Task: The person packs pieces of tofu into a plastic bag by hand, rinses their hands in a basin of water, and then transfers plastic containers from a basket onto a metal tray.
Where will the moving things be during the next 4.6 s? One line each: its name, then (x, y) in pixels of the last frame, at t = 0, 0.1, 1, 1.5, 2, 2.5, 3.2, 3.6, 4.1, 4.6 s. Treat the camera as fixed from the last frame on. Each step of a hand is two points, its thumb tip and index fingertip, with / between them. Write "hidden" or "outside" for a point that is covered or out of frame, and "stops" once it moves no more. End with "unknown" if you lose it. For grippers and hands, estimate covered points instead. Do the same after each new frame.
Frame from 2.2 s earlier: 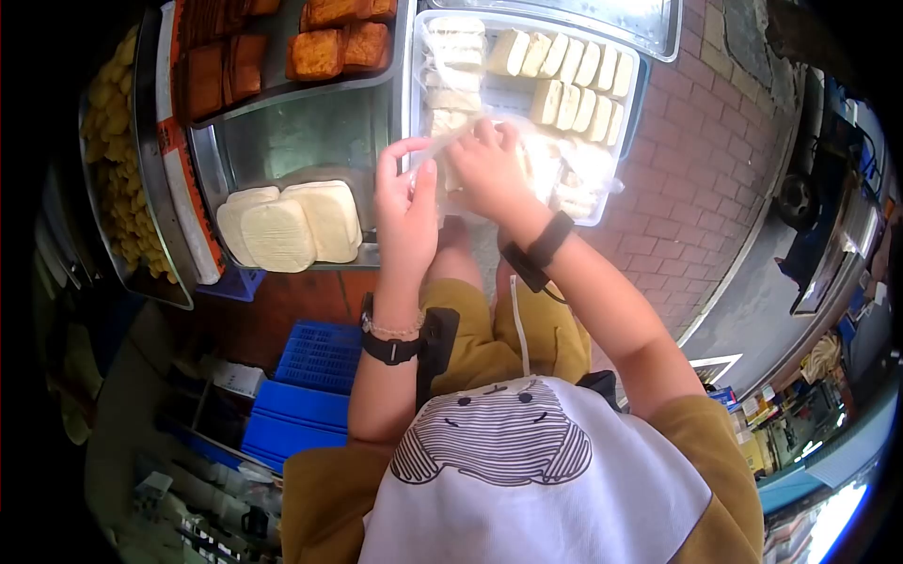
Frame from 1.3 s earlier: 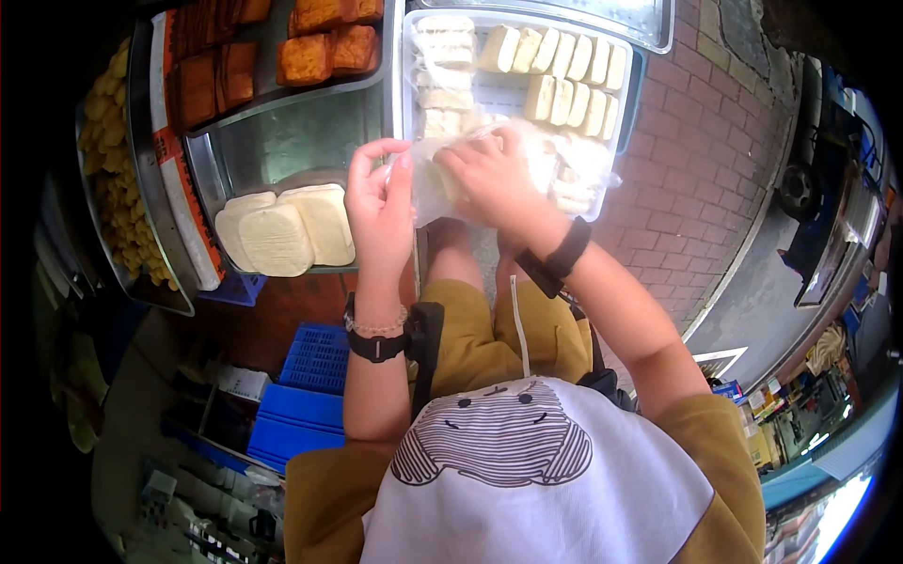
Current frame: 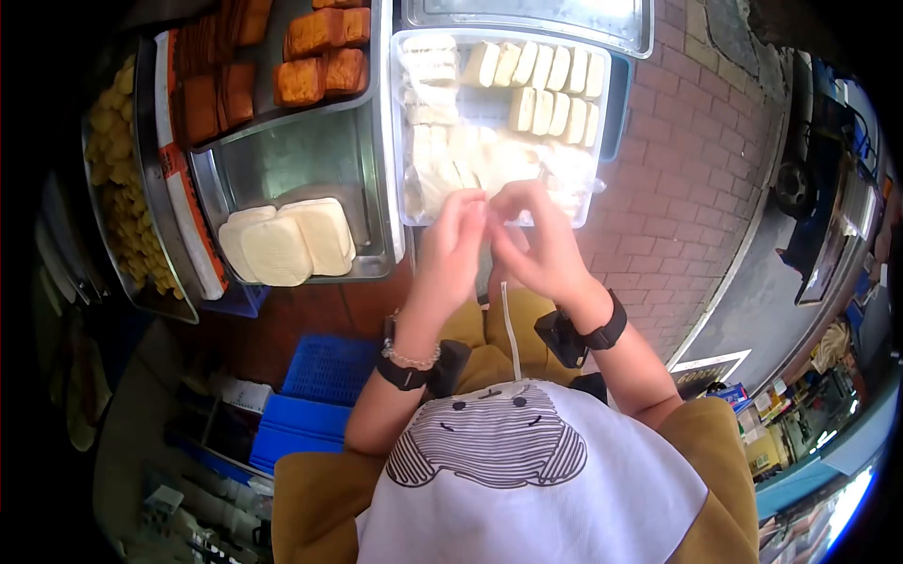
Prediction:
clear plastic bag filled with tofu slices: (477, 169) (478, 168) (476, 179) (478, 171) (469, 177) (471, 182) (468, 181) (471, 190) (465, 189) (475, 176)
left hand: (486, 204)/(485, 200) (488, 196)/(486, 196) (459, 167)/(455, 131) (404, 139)/(419, 150) (443, 134)/(432, 127) (460, 156)/(459, 143) (442, 131)/(461, 136) (454, 145)/(471, 157) (458, 160)/(464, 167) (464, 195)/(468, 193)
right hand: (499, 223)/(501, 196) (505, 229)/(508, 197) (487, 152)/(481, 139) (533, 107)/(503, 122) (474, 169)/(482, 152) (474, 147)/(479, 128) (480, 142)/(481, 134) (474, 164)/(480, 137) (469, 163)/(469, 155) (481, 137)/(488, 137)

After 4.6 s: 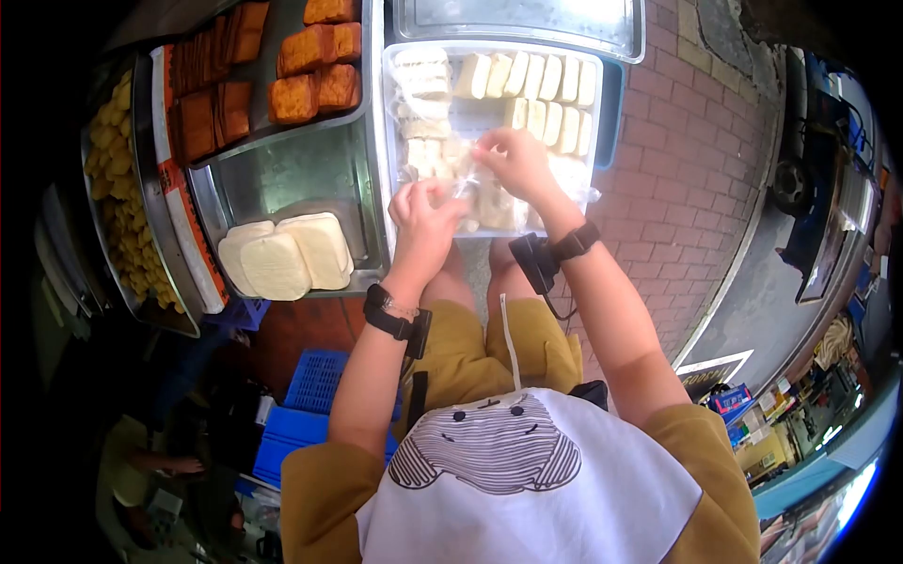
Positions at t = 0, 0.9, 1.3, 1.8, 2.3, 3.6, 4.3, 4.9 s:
clear plastic bag filled with tofu slices: (468, 190) (465, 186) (468, 170) (473, 177) (448, 163) (400, 130) (408, 143) (408, 143)
left hand: (458, 209)/(461, 207) (460, 215)/(465, 207) (462, 214)/(469, 196) (464, 206)/(474, 207) (425, 192)/(438, 182) (411, 184)/(375, 146) (254, 376)/(216, 364) unknown
right hand: (474, 151)/(481, 150) (455, 189)/(456, 183) (461, 208)/(467, 199) (502, 199)/(526, 188) (459, 176)/(474, 144) (406, 111)/(434, 95) (771, 214)/(754, 180) unknown

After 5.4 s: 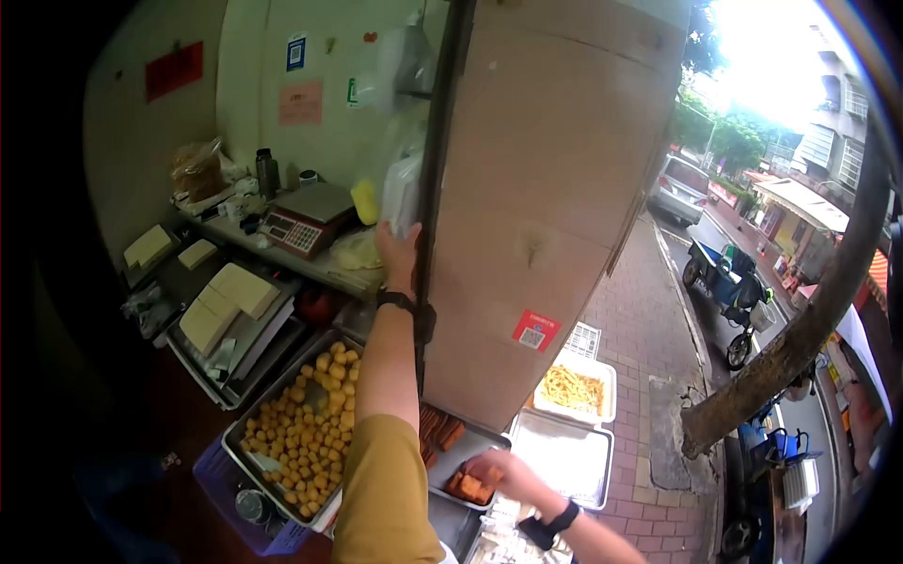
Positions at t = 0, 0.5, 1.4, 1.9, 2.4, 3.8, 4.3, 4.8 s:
thin clear plastic bag: (401, 197) (396, 256) (608, 562) (606, 553) (599, 527) (570, 528) (573, 533) (585, 546)
left hand: (416, 221)/(384, 218) (392, 281)/(386, 280) (606, 547)/(606, 529) (590, 555)/(587, 536) (581, 534)/(568, 501) (535, 536)/(534, 533) (532, 540)/(531, 540) (567, 559)/(570, 534)
right hand: (483, 471)/(472, 461) (494, 509)/(487, 502) (605, 557)/(602, 544) (621, 544)/(623, 531) (615, 542)/(622, 524) (602, 534)/(603, 533) (608, 538)/(605, 540) (623, 528)/(623, 524)

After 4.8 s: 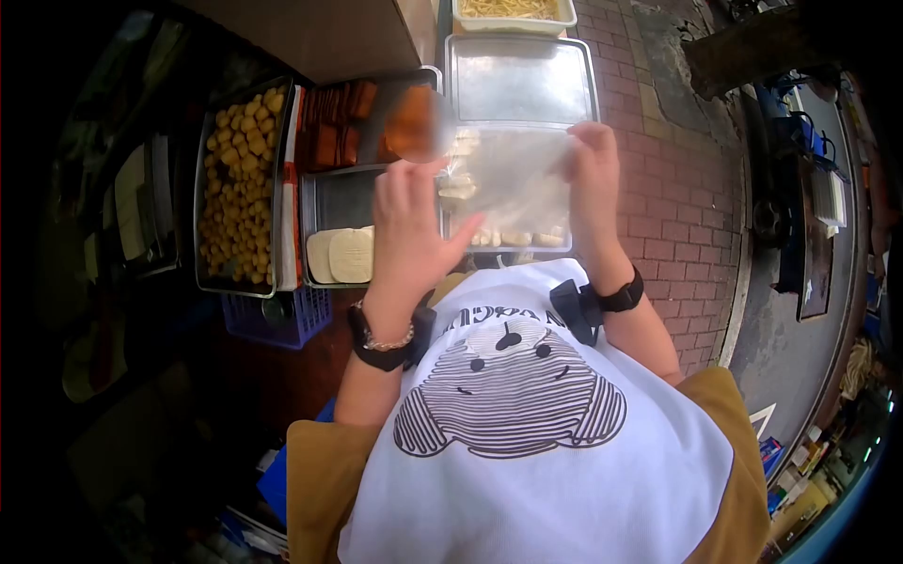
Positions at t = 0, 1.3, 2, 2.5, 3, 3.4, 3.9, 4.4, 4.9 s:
thin clear plastic bag: (501, 176) (490, 203) (470, 222) (483, 218) (507, 203) (522, 190) (491, 184) (499, 205) (496, 191)
left hand: (474, 208)/(443, 156) (425, 212)/(418, 183) (387, 218)/(382, 216) (441, 221)/(434, 218) (481, 221)/(460, 180) (504, 224)/(503, 188) (463, 209)/(432, 153) (450, 214)/(436, 195) (433, 190)/(414, 175)
right hand: (572, 136)/(572, 129) (556, 175)/(565, 163) (545, 200)/(538, 207) (535, 213)/(528, 213) (548, 227)/(563, 174) (573, 201)/(579, 165) (540, 204)/(544, 158) (551, 194)/(564, 164) (565, 171)/(563, 164)

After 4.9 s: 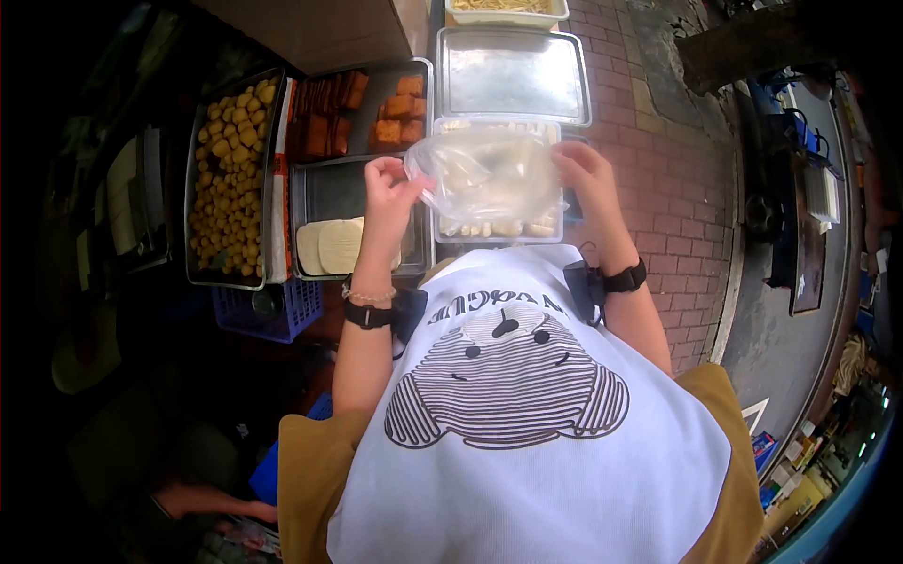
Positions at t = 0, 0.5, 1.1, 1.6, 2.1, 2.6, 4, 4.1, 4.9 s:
thin clear plastic bag: (485, 175) (482, 196) (488, 200) (488, 207) (495, 208) (505, 194) (482, 193) (468, 198) (450, 198)
left hand: (422, 174)/(403, 160) (412, 179)/(420, 179) (439, 189)/(436, 177) (402, 194)/(406, 183) (406, 195)/(403, 184) (459, 220)/(467, 212) (462, 212)/(447, 187) (449, 216)/(432, 192) (435, 214)/(417, 191)
right hand: (554, 155)/(552, 148) (535, 167)/(534, 171) (544, 176)/(541, 161) (569, 171)/(562, 161) (577, 179)/(571, 170) (545, 193)/(561, 149) (515, 153)/(544, 138) (503, 160)/(541, 143) (501, 164)/(527, 138)

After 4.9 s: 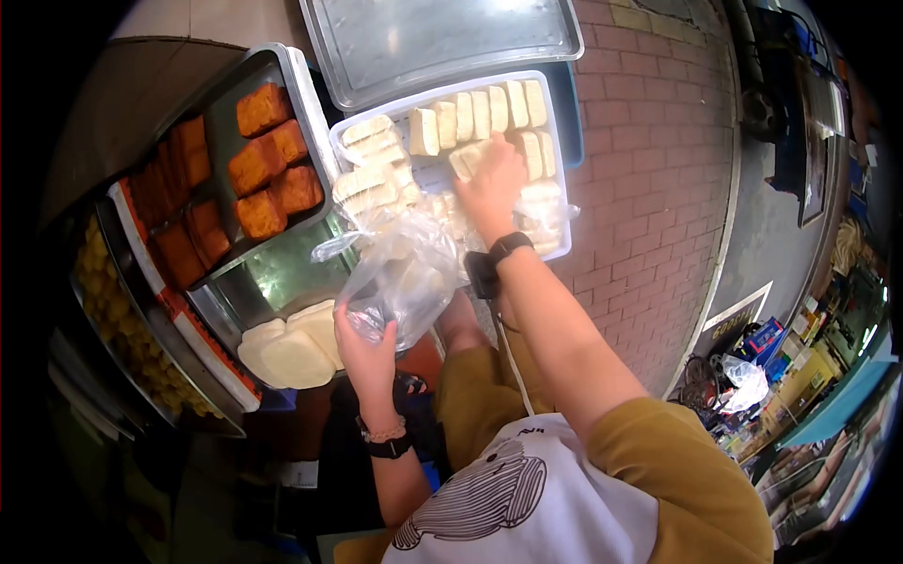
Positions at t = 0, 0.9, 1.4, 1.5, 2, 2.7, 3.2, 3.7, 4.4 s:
thin clear plastic bag: (402, 282) (478, 260) (491, 237) (491, 235) (480, 231) (496, 213) (501, 214) (515, 212) (481, 215)
bunch of three white tofu slices: (477, 159) (584, 234) (502, 233) (498, 232) (471, 239) (479, 222) (476, 224) (472, 223) (462, 223)
left hand: (390, 321)/(348, 295) (463, 294)/(433, 254) (488, 271)/(463, 229) (487, 273)/(459, 229) (474, 275)/(453, 231) (508, 257)/(512, 219) (506, 254)/(516, 225) (506, 249)/(513, 211) (498, 260)/(505, 233)
right hand: (461, 172)/(499, 124) (582, 260)/(574, 198) (494, 252)/(530, 209) (490, 251)/(524, 205) (472, 262)/(497, 211) (510, 237)/(504, 217) (523, 202)/(528, 188) (566, 155)/(564, 156) (513, 161)/(538, 129)

